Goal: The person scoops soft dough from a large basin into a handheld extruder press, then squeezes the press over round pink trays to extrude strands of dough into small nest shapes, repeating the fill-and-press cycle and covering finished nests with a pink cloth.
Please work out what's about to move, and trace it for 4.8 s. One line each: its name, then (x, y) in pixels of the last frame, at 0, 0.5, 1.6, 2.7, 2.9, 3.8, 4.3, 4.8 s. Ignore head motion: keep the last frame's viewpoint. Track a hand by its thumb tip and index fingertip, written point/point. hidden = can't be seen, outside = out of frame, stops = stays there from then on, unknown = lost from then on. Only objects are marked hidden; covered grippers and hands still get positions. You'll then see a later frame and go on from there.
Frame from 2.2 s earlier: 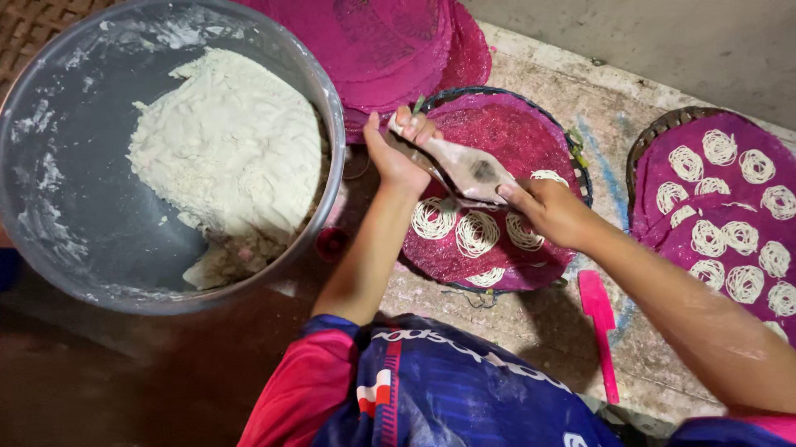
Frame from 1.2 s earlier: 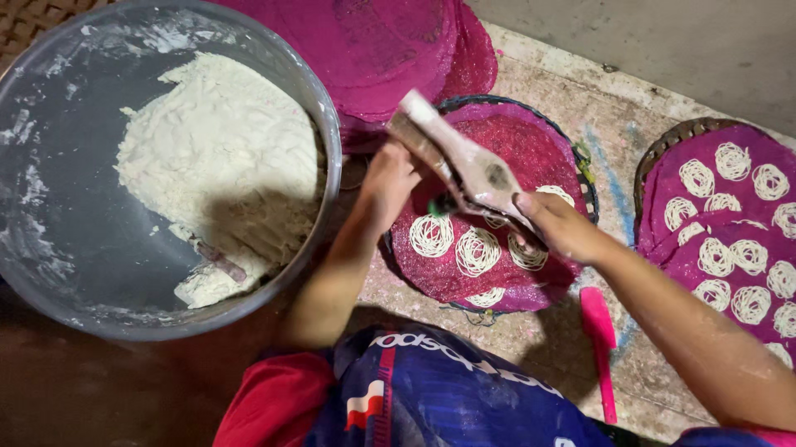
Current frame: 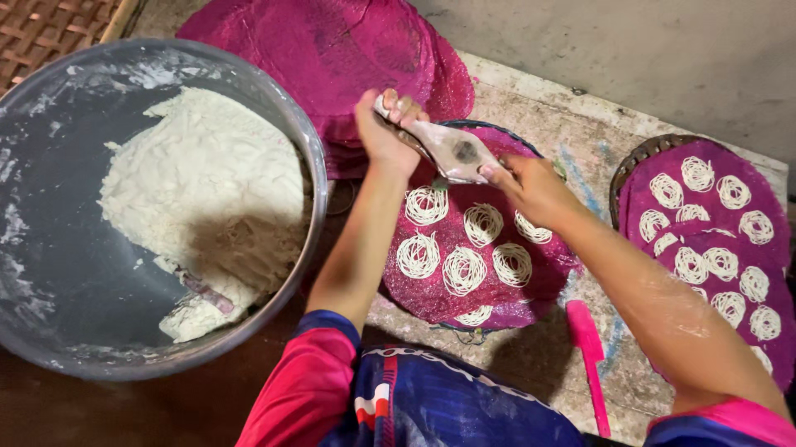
wooden dough extruder press: (453, 153) (458, 139) (158, 346) (81, 266) (87, 266) (102, 247) (176, 239) (177, 232)
dough-covered knife: (206, 293) (206, 293) hidden (208, 253) (222, 252) (189, 299) (148, 279) (142, 279)
left hand: (367, 92)/(387, 108) (403, 135)/(408, 136) (171, 395)/(193, 322) (121, 254)/(77, 238) (128, 256)/(91, 240) (132, 247)/(87, 216) (207, 245)/(198, 218) (218, 247)/(182, 205)
right hand: (490, 172)/(503, 183) (490, 165)/(498, 178) (363, 386)/(376, 341) (277, 231)/(274, 225) (303, 226)/(292, 217) (291, 267)/(271, 260) (230, 250)/(215, 242) (218, 244)/(205, 238)

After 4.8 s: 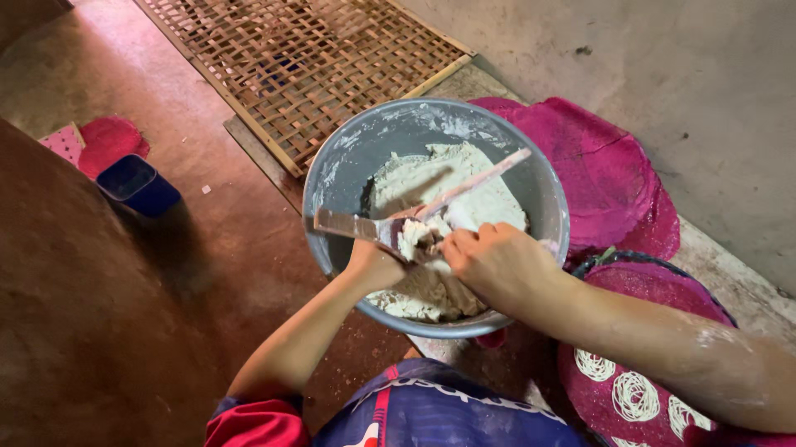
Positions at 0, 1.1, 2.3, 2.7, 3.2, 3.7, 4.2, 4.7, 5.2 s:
wooden dough extruder press: (408, 230) (375, 184) (513, 384) (638, 408) outside (708, 425) (677, 378) (655, 341) (658, 324)
dough-covered knife: (442, 248) (451, 211) (401, 271) stops
black woven round tray: (647, 351) (647, 351) (647, 351) (647, 351) (586, 334) (614, 360) (647, 366) stops
red-pink round mesh mat: (644, 356) (644, 356) (644, 356) (644, 356) (583, 335) (623, 373) (649, 378) stops
left hand: (430, 256)/(421, 213) (392, 196)/(381, 161) (527, 406)/(536, 387) (592, 407)/(619, 382) (557, 249)/(567, 236) (520, 352)/(507, 312) (620, 258)/(649, 268) (589, 240)/(606, 249) (594, 230)/(612, 241)
right hand: (473, 253)/(465, 244) (461, 242)/(455, 218) (550, 424)/(565, 397) outside outside outside (730, 430)/outside (695, 380)/(675, 429) (694, 369)/(678, 406)

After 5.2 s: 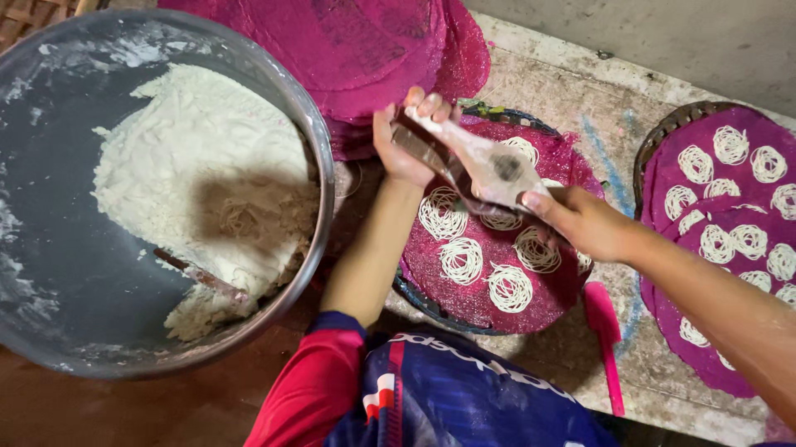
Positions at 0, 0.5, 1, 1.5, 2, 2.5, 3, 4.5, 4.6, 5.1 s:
wooden dough extruder press: (488, 171) (491, 172) (571, 198) (631, 246) (629, 245) (614, 229) (493, 219) (477, 159) (480, 155) (508, 145)
white dough strand nest: (443, 214) (443, 214) (444, 214) (434, 223) (435, 219) (317, 209) hidden hidden hidden hidden
left hand: (387, 102)/(410, 106) (425, 155)/(444, 150) (434, 231)/(452, 181) (421, 229)/(429, 211) (426, 228)/(441, 198) (286, 209)/(296, 189) (373, 125)/(436, 109) (417, 132)/(455, 154) (415, 145)/(436, 151) (395, 61)/(429, 84)
right hand: (530, 198)/(535, 230) (533, 201)/(521, 225) (603, 255)/(539, 229) (642, 305)/(584, 253) (644, 307)/(578, 249) (632, 289)/(565, 239) (548, 225)/(521, 265) (521, 184)/(515, 190) (524, 181)/(517, 186) (547, 161)/(543, 202)

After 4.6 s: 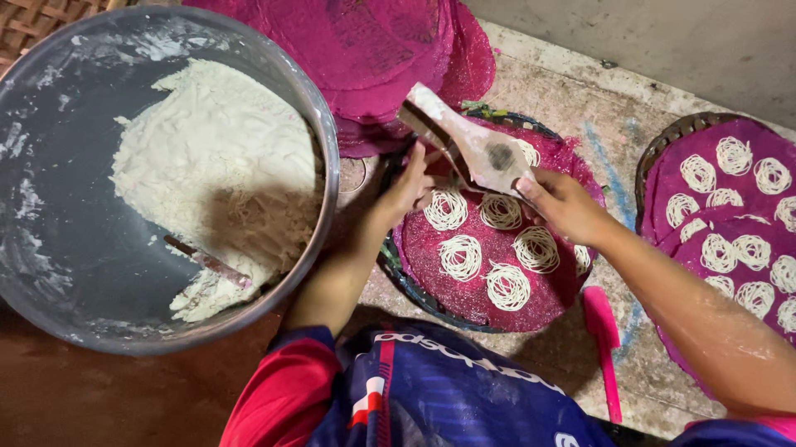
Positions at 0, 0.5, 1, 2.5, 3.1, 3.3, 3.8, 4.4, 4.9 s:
wooden dough extruder press: (483, 156) (509, 145) (503, 123) (652, 175) (599, 152) stops
red-pink round mesh mat: (498, 223) (498, 223) (498, 223) (498, 223) (498, 223) (496, 229) (501, 231) (716, 361) (741, 369)
left hand: (420, 146)/(441, 154) (402, 63)/(435, 85) (405, 53)/(429, 80) (376, 199)/(377, 184) (388, 207)/(381, 184) (391, 197)/(379, 173) (394, 161)/(390, 159) (630, 228)/(626, 220) (583, 214)/(594, 196)
right hand: (525, 183)/(519, 189) (549, 164)/(545, 205) (537, 144)/(543, 167) (634, 207)/(630, 216) (613, 163)/(623, 147) (597, 191)/(598, 188) (598, 181)/(601, 180) outside (762, 375)/(776, 375)

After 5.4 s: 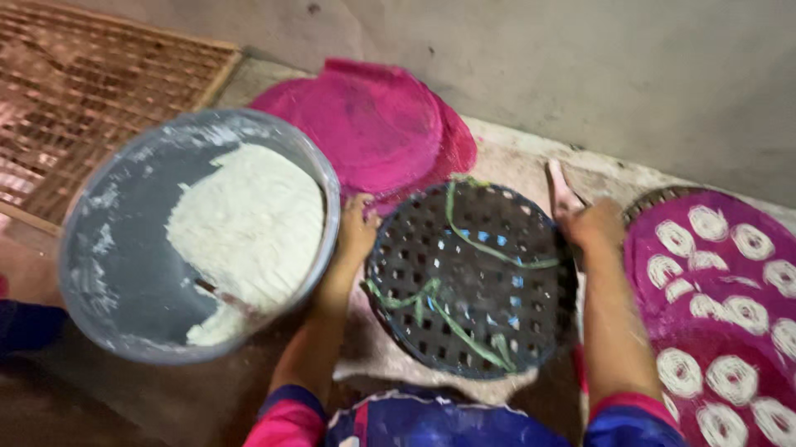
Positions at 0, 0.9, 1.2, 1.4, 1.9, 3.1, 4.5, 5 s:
wooden dough extruder press: (568, 205) (710, 258) (713, 304) (723, 331) (694, 334) (211, 312) (140, 265) (145, 258)
dough-covered knife: (229, 299) (229, 299) (229, 299) (229, 299) (229, 299) hidden (267, 287) (231, 292)
magenta round mesh mat: (367, 127) (407, 121) (567, 147) (541, 178) (466, 268) stops
left hand: (377, 206)/(373, 190) (439, 154)/(442, 130) (468, 144)/(473, 119) (427, 153)/(429, 130) (402, 216)/(394, 199) (162, 322)/(194, 316) (175, 262)/(150, 236) (177, 260)/(146, 227)
right hand: (553, 208)/(594, 205) (691, 288)/(695, 270) (690, 338)/(685, 319) (695, 367)/(701, 341) (669, 370)/(671, 345) (361, 297)/(339, 277) (311, 287)/(313, 284) (301, 286)/(293, 278)

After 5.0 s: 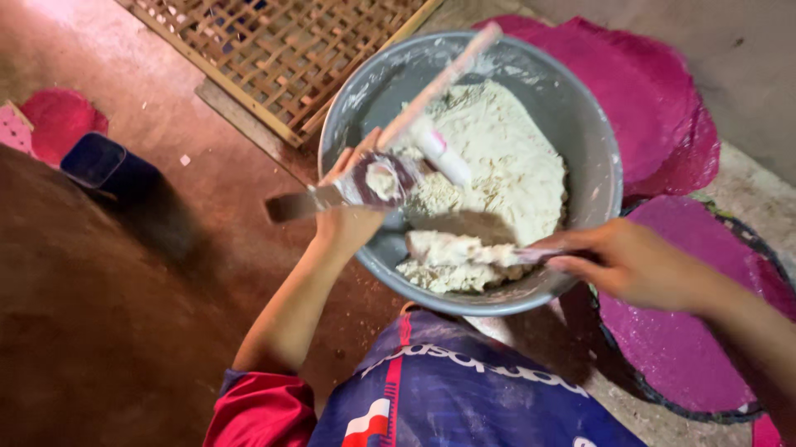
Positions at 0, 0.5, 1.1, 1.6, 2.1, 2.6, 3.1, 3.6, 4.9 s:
wooden dough extruder press: (381, 178) (429, 205) (434, 200) (408, 179) (438, 200) (418, 185) (390, 165) (390, 136) (739, 396)
dough-covered knife: (498, 255) (482, 218) (500, 227) (509, 204) (505, 219) (493, 211) (517, 193) (479, 191) (584, 331)
left hand: (399, 189)/(389, 145) (443, 216)/(443, 184) (451, 215)/(449, 180) (430, 193)/(429, 148) (461, 216)/(462, 185) (458, 211)/(446, 150) (422, 178)/(416, 135) (405, 148)/(369, 77) (690, 398)/(729, 377)
right hand: (547, 267)/(523, 251) (509, 232)/(495, 218) (531, 225)/(508, 212) (577, 230)/(562, 213) (542, 224)/(528, 213) (557, 234)/(534, 215) (567, 227)/(544, 195) (483, 221)/(472, 189) outside

